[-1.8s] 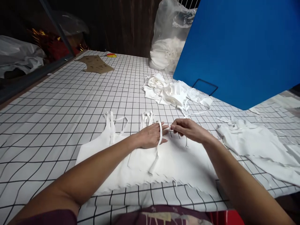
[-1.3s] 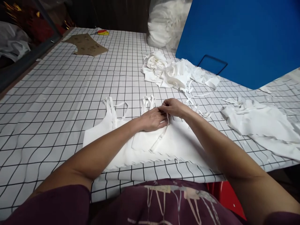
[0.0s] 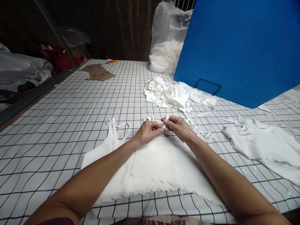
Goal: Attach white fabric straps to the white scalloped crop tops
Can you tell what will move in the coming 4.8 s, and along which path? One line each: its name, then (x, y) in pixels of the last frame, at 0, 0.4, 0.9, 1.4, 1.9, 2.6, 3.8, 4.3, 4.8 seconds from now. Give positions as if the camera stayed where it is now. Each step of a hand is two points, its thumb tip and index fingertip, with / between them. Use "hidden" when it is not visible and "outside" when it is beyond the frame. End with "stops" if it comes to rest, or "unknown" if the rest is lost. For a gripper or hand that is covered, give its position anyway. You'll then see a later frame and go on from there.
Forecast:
white scalloped crop top: (171, 162) (169, 161) (171, 163) (171, 166) (171, 167) (172, 168) (171, 167) (177, 164) (176, 162)
left hand: (165, 129)/(163, 131) (160, 132)/(160, 135) (162, 143)/(160, 140) (163, 146)/(160, 145) (161, 146)/(160, 146) (161, 147)/(161, 149) (161, 146)/(162, 148) (161, 142)/(161, 136) (144, 157)/(135, 156)
right hand: (164, 120)/(167, 125) (161, 129)/(157, 125) (164, 131)/(164, 133) (165, 141)/(165, 143) (165, 145)/(165, 145) (166, 147)/(167, 147) (174, 142)/(168, 147) (196, 132)/(196, 125) (215, 178)/(224, 184)

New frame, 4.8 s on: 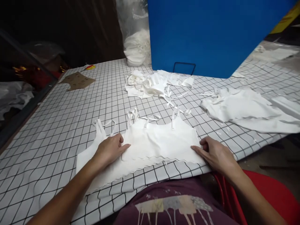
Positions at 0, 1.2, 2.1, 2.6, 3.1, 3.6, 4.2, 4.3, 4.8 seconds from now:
white scalloped crop top: (160, 142) (109, 99) (123, 157) (128, 157) stops
white scalloped crop top: (157, 84) (157, 84) (157, 84) (157, 84) (157, 87) (184, 142) (176, 139) (173, 143) (171, 144)
left hand: (129, 144)/(121, 146) (48, 103)/(47, 99) (79, 179)/(80, 175) (107, 158)/(107, 143) (109, 145)/(110, 134) (159, 125)/(159, 123) (157, 123)/(156, 120) (152, 127)/(151, 127) (147, 126)/(144, 128)
right hand: (192, 146)/(201, 148) (140, 83)/(139, 82) (155, 150)/(159, 148) (133, 151)/(133, 135) (161, 94)/(163, 99) (224, 170)/(231, 174) (225, 163)/(230, 167) (218, 153)/(219, 158) (191, 131)/(193, 135)

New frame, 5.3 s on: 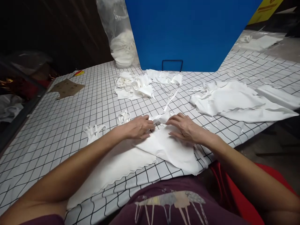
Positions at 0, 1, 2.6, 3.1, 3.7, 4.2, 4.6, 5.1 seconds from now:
white scalloped crop top: (170, 147) (158, 123) (173, 123) (175, 116) (165, 93) (156, 108) (156, 86) (164, 110)
right hand: (171, 133)/(167, 126) (201, 100)/(202, 100) (178, 108)/(181, 113) (211, 86)/(211, 87) (236, 49)/(240, 53) (204, 75)/(212, 78) (189, 48)/(193, 54) (197, 104)/(197, 105)

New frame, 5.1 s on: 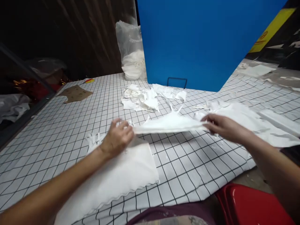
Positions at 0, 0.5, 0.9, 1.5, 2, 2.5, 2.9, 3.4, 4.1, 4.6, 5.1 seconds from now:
white scalloped crop top: (169, 124) (169, 143) (162, 141) (163, 142) (168, 143) (167, 142) stops
left hand: (135, 132)/(132, 135) (139, 141)/(133, 147) (130, 137)/(126, 144) (132, 136)/(130, 139) (180, 133)/(181, 132) (187, 133)/(186, 124) (187, 133)/(187, 124) (186, 132)/(187, 123) (184, 131)/(187, 121) (182, 130)/(186, 120) (184, 130)/(186, 127)
right hand: (203, 122)/(203, 123) (199, 143)/(206, 148) (193, 141)/(201, 148) (196, 143)/(200, 146) (180, 114)/(185, 117) (179, 121)/(182, 124) (188, 125)/(190, 130) (183, 120)/(189, 122) (191, 126)/(188, 136) (201, 132)/(199, 139) (206, 123)/(202, 129)

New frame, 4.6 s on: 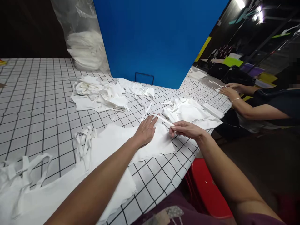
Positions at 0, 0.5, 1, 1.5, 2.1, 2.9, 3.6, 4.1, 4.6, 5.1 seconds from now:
white scalloped crop top: (137, 142) (138, 143) (143, 145) (143, 143) (144, 145) stops
left hand: (154, 128)/(157, 117) (155, 127)/(157, 124) (150, 125)/(149, 126) (150, 124)/(149, 129) (147, 128)/(147, 131) stops
right hand: (171, 128)/(170, 134) (174, 119)/(171, 125) (151, 118)/(151, 118) (157, 108)/(155, 111) (149, 126)/(149, 127) stops

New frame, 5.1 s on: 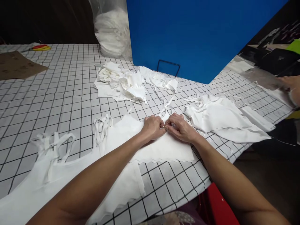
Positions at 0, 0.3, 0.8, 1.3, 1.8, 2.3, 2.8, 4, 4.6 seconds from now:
right hand: (167, 126)/(168, 127) (168, 128)/(169, 130) (167, 128)/(168, 130) (170, 128)/(170, 131) (168, 129)/(168, 130) (168, 130)/(168, 131) (171, 129)/(169, 131) (177, 127)/(174, 131) (177, 131)/(173, 132)

